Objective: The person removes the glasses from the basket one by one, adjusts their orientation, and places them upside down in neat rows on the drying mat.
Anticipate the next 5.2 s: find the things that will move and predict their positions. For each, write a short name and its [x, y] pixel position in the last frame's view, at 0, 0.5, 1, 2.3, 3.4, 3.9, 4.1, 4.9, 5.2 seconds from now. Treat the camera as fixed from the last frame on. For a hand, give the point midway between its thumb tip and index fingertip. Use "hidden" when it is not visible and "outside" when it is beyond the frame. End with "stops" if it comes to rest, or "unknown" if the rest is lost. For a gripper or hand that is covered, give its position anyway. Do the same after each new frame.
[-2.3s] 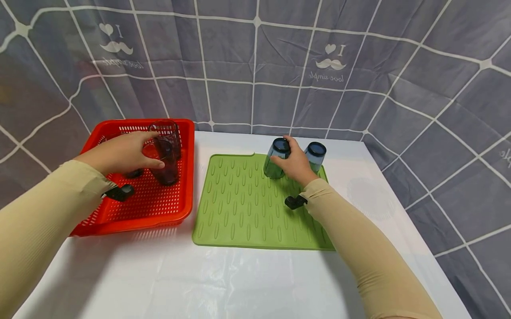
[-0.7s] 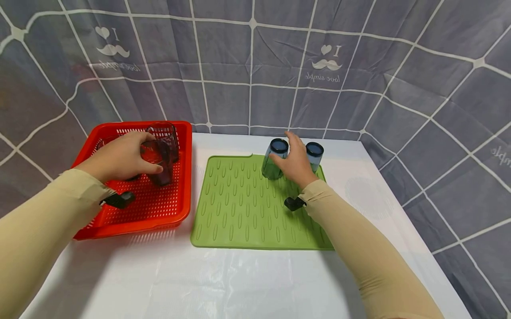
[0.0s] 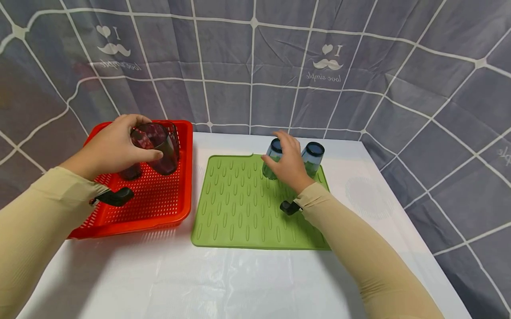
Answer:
blue-grey translucent glass: [157, 149] [167, 140] [191, 145] [218, 159] [226, 152] [228, 149] [229, 148] [239, 140] [242, 140]
left hand: [154, 139] [163, 132] [184, 137] [207, 151] [203, 144] [203, 143] [202, 143] [190, 142] [178, 142]
right hand: [266, 144] [259, 148] [247, 154] [226, 166] [235, 156] [240, 151] [241, 150] [251, 142] [253, 141]

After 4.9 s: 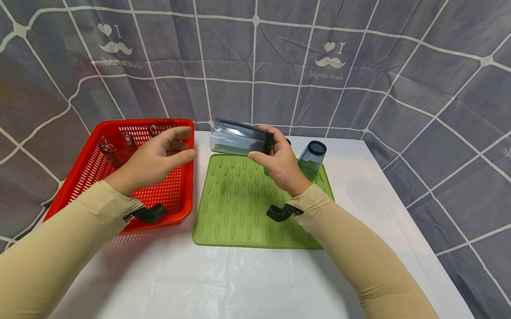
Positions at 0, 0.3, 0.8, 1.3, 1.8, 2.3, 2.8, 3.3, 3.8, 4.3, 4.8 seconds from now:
blue-grey translucent glass: [240, 139] [243, 139] [247, 139] [250, 140] [251, 143] [250, 145] [248, 149] [244, 153] [243, 155] stops
left hand: [191, 141] [178, 140] [157, 135] [142, 133] [126, 128] [118, 131] [113, 132] [102, 132] [97, 133] [99, 134] [105, 136]
right hand: [252, 141] [254, 140] [257, 137] [259, 136] [256, 137] [253, 138] [248, 139] [243, 141] [241, 144] stops

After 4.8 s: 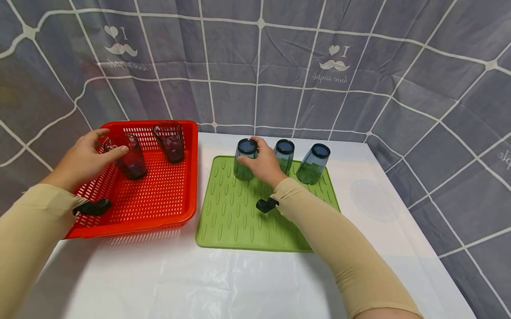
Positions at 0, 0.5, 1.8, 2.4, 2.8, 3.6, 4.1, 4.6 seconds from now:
left hand: [111, 137] [116, 139] [121, 144] stops
right hand: [242, 146] [242, 148] [242, 149] [242, 149] [243, 147] [244, 146] [241, 143] [228, 148]

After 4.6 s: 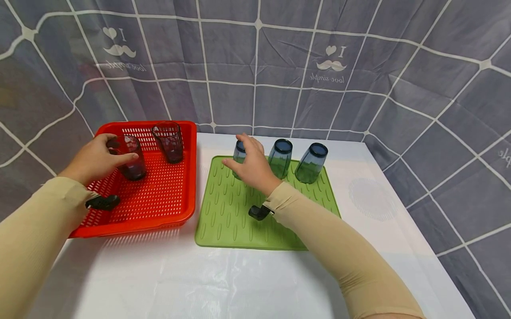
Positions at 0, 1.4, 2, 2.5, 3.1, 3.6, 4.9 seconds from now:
dark smoky translucent glass: [129, 157] [146, 146] [163, 145] [175, 146] [193, 152] [201, 157] [209, 157]
left hand: [121, 145] [144, 135] [155, 134] [163, 134] [177, 141] [182, 144] [184, 145]
right hand: [227, 148] [213, 158] [210, 160] [210, 161] [209, 165] [209, 168] [216, 164]

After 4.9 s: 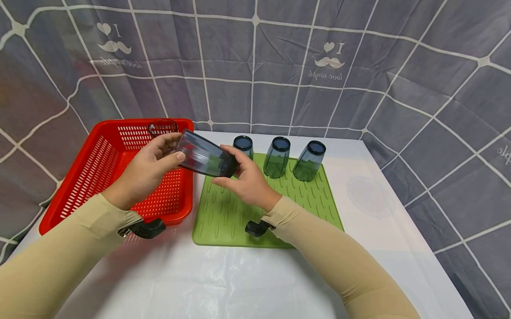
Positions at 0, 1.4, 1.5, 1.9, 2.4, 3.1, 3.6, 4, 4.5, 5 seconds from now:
dark smoky translucent glass: [206, 155] [217, 151] [219, 150] [224, 147] [229, 150] [232, 157] [230, 163] [229, 167] [229, 171] [229, 173]
left hand: [181, 144] [174, 151] [174, 154] [177, 166] [186, 186] [188, 196] stops
right hand: [214, 162] [227, 153] [229, 152] [233, 148] [236, 147] [236, 151] [230, 156] [228, 159] [225, 162] [223, 163]

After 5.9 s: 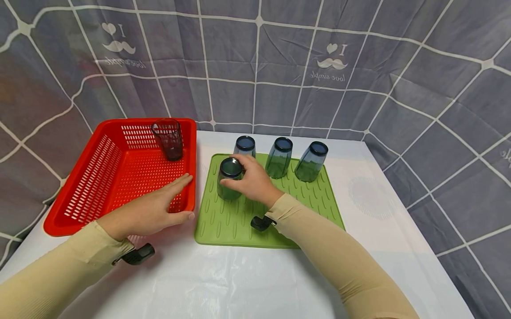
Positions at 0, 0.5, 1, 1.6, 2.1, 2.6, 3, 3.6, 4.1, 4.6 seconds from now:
right hand: [222, 169] [222, 168] [222, 169] [221, 169] [221, 169] [223, 167] [223, 166] [235, 163] [253, 167] [267, 169]

